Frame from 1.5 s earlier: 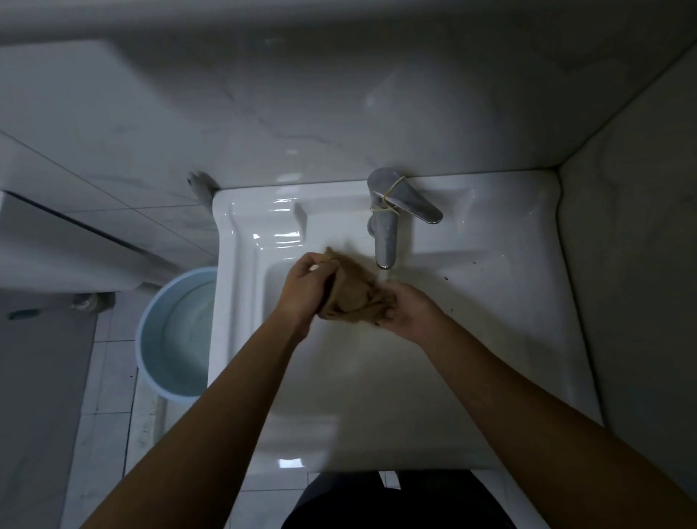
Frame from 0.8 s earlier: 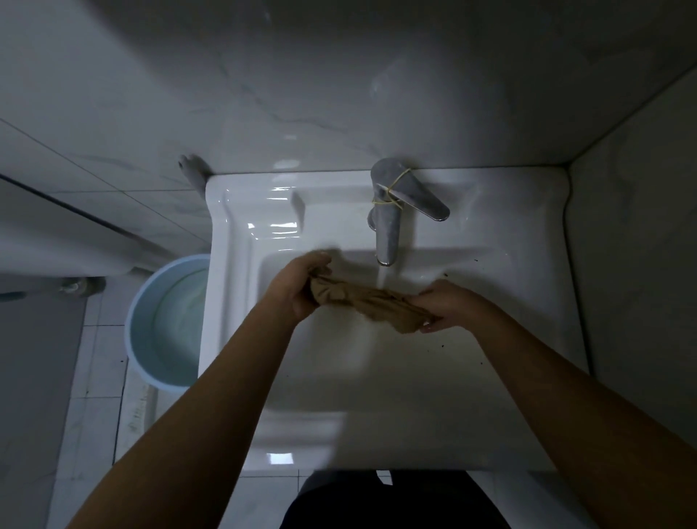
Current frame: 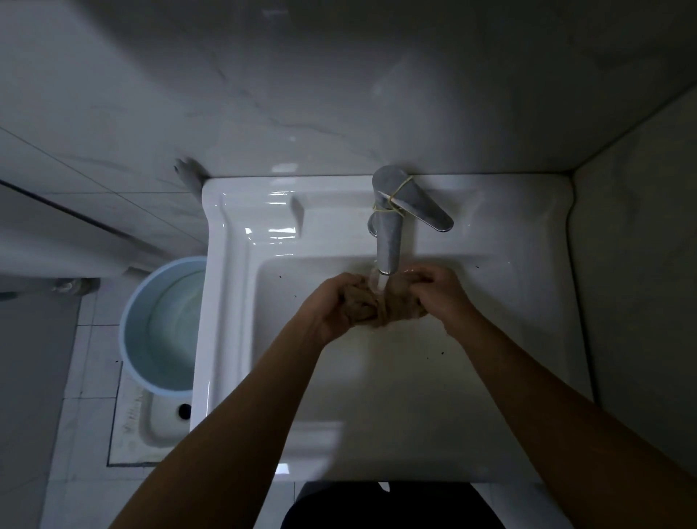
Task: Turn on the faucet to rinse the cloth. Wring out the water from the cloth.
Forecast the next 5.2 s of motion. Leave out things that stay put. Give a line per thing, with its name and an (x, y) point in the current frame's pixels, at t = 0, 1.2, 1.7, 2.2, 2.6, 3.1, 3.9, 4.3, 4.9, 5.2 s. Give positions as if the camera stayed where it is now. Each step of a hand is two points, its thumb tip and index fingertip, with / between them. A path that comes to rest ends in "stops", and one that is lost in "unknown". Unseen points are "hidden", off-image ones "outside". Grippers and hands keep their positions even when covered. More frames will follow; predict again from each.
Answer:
brown cloth: (381, 301) (358, 284) (360, 308) (379, 310) (382, 302) (374, 307) (369, 302) (350, 314) (385, 340) (379, 358)
left hand: (363, 284)/(371, 283) (355, 273)/(354, 279) (325, 280)/(331, 276) (371, 279)/(380, 285) (361, 276)/(360, 277) (365, 273)/(376, 279) (361, 267)/(374, 272) (336, 282)/(355, 284) (375, 318)/(381, 318) (363, 345)/(386, 333)
right hand: (412, 291)/(399, 272) (403, 295)/(393, 290) (387, 281)/(374, 283) (402, 277)/(393, 264) (392, 284)/(387, 278) (402, 284)/(395, 274) (443, 221)/(431, 233) (448, 238)/(437, 254) (394, 309)/(355, 333) (376, 359)/(355, 354)

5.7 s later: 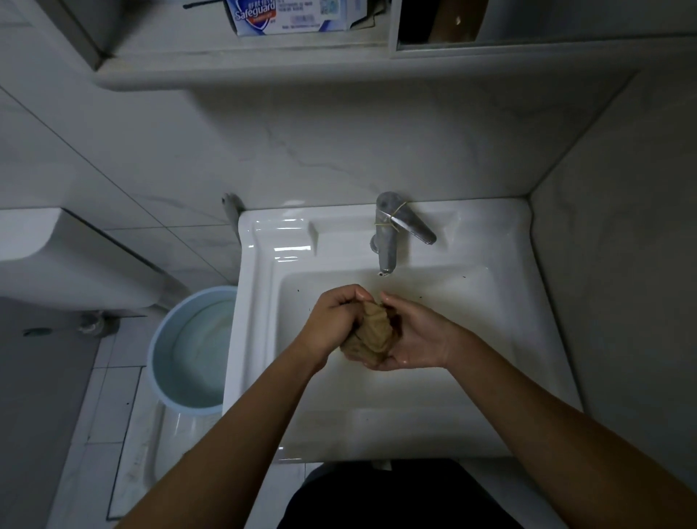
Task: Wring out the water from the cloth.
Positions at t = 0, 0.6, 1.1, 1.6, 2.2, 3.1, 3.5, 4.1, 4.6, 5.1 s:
brown cloth: (369, 333) (381, 322) (372, 321) (372, 307) (374, 320) (370, 323) (385, 331) (378, 335) (375, 344) (374, 342)
left hand: (358, 313)/(372, 310) (352, 339)/(367, 293) (360, 330)/(352, 324) (353, 315)/(355, 284) (362, 323)/(353, 320) (359, 340)/(350, 331) (375, 334)/(381, 321) (350, 355)/(359, 330) (389, 341)/(387, 332) (359, 321)/(363, 349)
right hand: (371, 297)/(346, 325) (365, 319)/(359, 330) (378, 344)/(388, 343) (368, 320)/(379, 324) (377, 329)/(387, 337) (366, 338)/(375, 321) (387, 340)/(388, 332) (405, 317)/(400, 327) (383, 312)/(377, 314) (406, 302)/(397, 307)

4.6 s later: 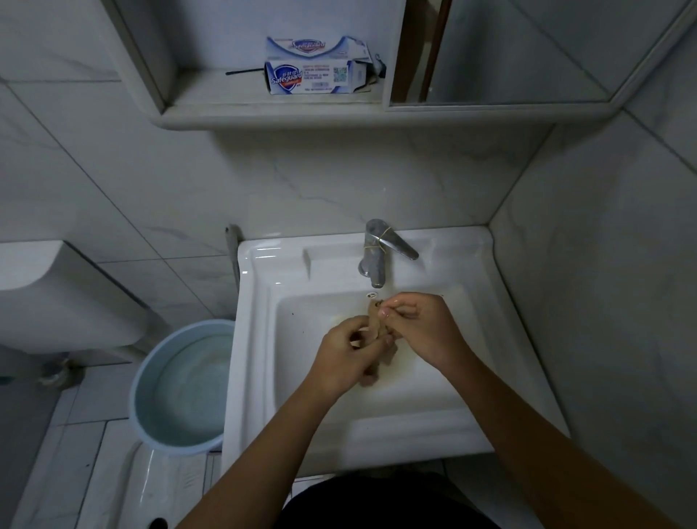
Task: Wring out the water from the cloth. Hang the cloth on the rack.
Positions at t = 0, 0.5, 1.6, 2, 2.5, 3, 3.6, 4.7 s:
brown cloth: (377, 340) (375, 340) (373, 368) outside outside outside outside outside
left hand: (389, 336)/(386, 330) (361, 323)/(366, 347) (312, 318)/(321, 340) outside outside outside outside outside
right hand: (382, 312)/(378, 312) (400, 303)/(393, 308) (375, 329)/(394, 338) outside outside outside outside outside

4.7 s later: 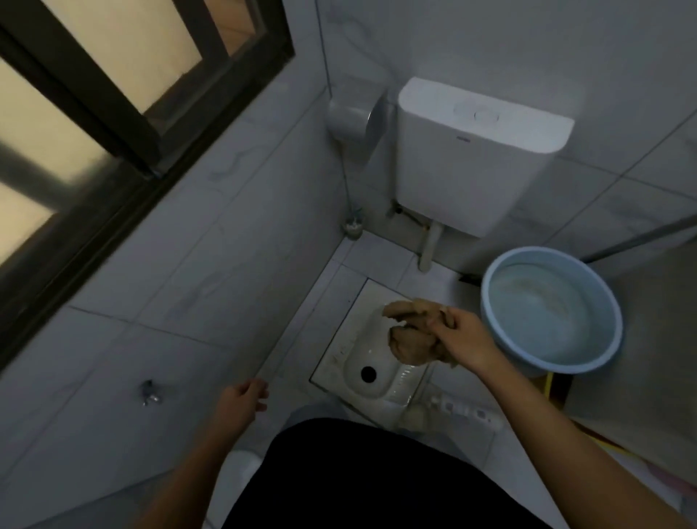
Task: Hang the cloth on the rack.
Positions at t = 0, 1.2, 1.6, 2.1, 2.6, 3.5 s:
brown cloth: (417, 332) outside outside hidden hidden hidden
left hand: (260, 387)/(268, 396) outside unknown
right hand: (427, 320)/(429, 330) outside outside unknown

